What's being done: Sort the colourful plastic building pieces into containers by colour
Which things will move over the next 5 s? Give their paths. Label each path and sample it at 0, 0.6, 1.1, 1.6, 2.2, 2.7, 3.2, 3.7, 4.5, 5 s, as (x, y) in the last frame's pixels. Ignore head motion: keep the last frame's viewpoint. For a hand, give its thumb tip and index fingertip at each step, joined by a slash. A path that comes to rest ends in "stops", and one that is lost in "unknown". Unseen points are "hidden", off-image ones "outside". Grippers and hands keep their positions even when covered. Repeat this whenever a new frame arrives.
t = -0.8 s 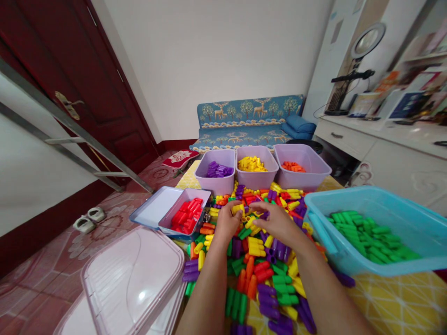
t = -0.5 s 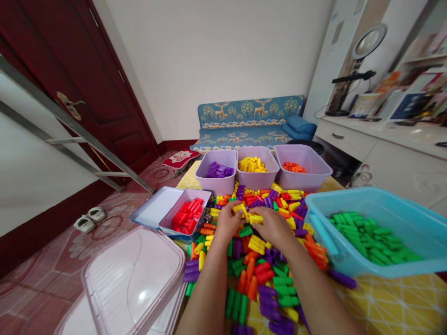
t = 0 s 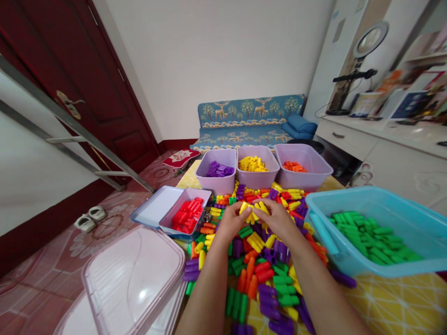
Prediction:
small yellow building piece: (244, 209) (236, 205) hidden hidden hidden hidden hidden hidden hidden hidden
yellow building piece: (261, 209) (261, 191) hidden hidden hidden hidden hidden hidden hidden hidden
purple building piece: hidden (260, 206) (260, 206) (255, 212) (255, 209) (264, 220) (238, 189) hidden hidden hidden
yellow building piece: hidden hidden hidden (235, 201) (235, 201) (235, 201) (235, 201) (243, 204) hidden hidden
purple building piece: hidden hidden hidden hidden hidden hidden hidden hidden (265, 213) (254, 211)
left hand: (254, 208)/(253, 210) (241, 202)/(239, 213) (248, 211)/(251, 206) (247, 221)/(250, 201) (255, 217)/(258, 210) (257, 226)/(254, 219) (257, 227)/(253, 219) (257, 227)/(253, 220) (245, 219)/(248, 210) (245, 209)/(249, 211)
right hand: (255, 209)/(252, 203) (268, 200)/(268, 193) (263, 214)/(259, 197) (263, 220)/(251, 202) (255, 214)/(251, 205) (266, 221)/(259, 218) (237, 193)/(231, 181) (246, 203)/(244, 203) (265, 220)/(263, 208) (255, 219)/(250, 214)

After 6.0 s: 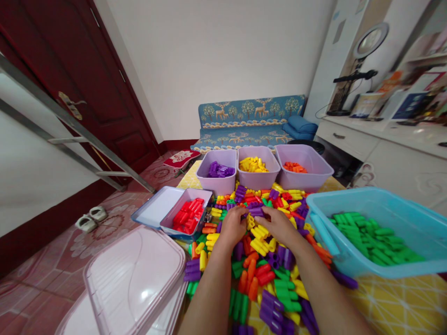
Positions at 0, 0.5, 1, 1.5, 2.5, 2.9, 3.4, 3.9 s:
purple building piece: (256, 211) (262, 212) (261, 212) (263, 204) hidden hidden hidden hidden
left hand: (243, 220)/(251, 213) (244, 210)/(247, 210) unknown
right hand: (257, 218)/(257, 219) (258, 214)/(256, 211) (258, 215)/(257, 214) (265, 206)/(263, 202) (251, 209)/(246, 200) (252, 214)/(245, 206) (248, 213)/(244, 203) (249, 212)/(251, 215)

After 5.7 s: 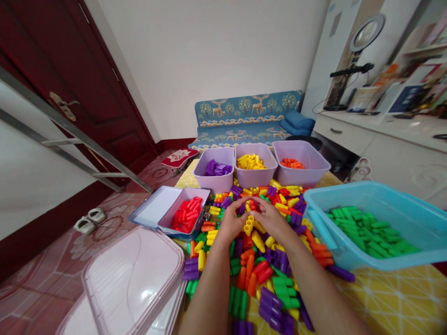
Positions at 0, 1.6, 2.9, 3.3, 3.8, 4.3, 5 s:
yellow building piece: hidden (247, 214) (256, 213) (253, 214) (261, 201) (268, 196) hidden
purple building piece: hidden hidden (245, 215) (243, 215) (237, 208) hidden hidden
left hand: (250, 213)/(251, 198) (243, 224)/(249, 209) (248, 219)/(252, 208) (248, 221)/(250, 204) (247, 212)/(245, 197) (245, 207)/(245, 207) (248, 217)/(248, 201)

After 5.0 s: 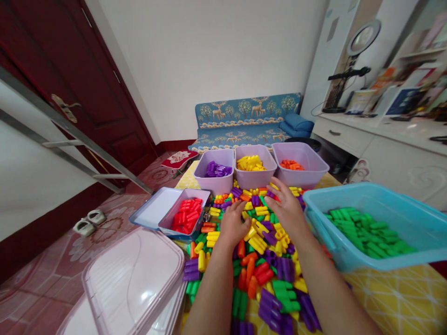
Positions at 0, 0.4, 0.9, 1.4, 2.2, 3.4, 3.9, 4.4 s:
yellow building piece: hidden (259, 214) (264, 211) (247, 172) hidden hidden hidden hidden
purple building piece: hidden hidden hidden hidden (235, 198) (259, 207) (257, 203) (255, 209)
left hand: (248, 218)/(248, 202) (245, 220)/(254, 208) (241, 210)/(242, 199) (241, 209)/(241, 201) (235, 212)/(241, 212) (241, 208)/(245, 206) (254, 209)/(252, 201) (249, 207)/(249, 200)
right hand: (266, 197)/(269, 178) (262, 217)/(254, 203) (263, 213)/(260, 208) (262, 200)/(263, 185) (236, 204)/(233, 196) (250, 211)/(254, 211) (256, 200)/(255, 202) (249, 209)/(248, 209)

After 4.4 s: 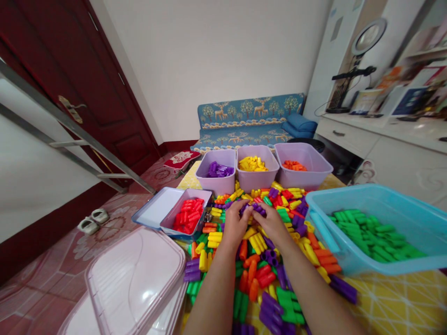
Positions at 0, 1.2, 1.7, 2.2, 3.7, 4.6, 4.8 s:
purple building piece: (257, 209) (252, 208) (248, 208) (248, 208) hidden hidden hidden
left hand: (251, 207)/(251, 201) (241, 203)/(244, 197) (239, 205)/(243, 198) (237, 205)/(244, 201) (239, 213)/(242, 201) (244, 202)/(242, 201) (242, 202)/(243, 204)
right hand: (251, 209)/(251, 209) (253, 207)/(250, 207) (250, 210)/(248, 207) (249, 209)/(248, 206) (257, 218)/(250, 213) (252, 205)/(257, 203) (253, 205)/(256, 203)

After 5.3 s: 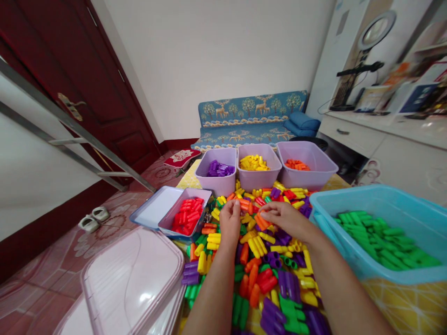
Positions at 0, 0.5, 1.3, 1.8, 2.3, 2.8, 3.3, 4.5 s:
orange building piece: (263, 221) (260, 204) hidden hidden hidden hidden hidden hidden
left hand: (239, 201)/(243, 209) (249, 205)/(253, 215) (253, 218)/(255, 207) (257, 220)/(260, 212) (255, 220)/(252, 202) (253, 218)/(254, 217) (251, 214)/(253, 217) (244, 209)/(248, 207)
right hand: (261, 208)/(261, 208) (256, 207)/(255, 199) (285, 187)/(295, 177) (270, 205)/(271, 193) (273, 206)/(268, 199) (256, 204)/(252, 201) (266, 254)/(256, 230) (261, 219)/(265, 220)

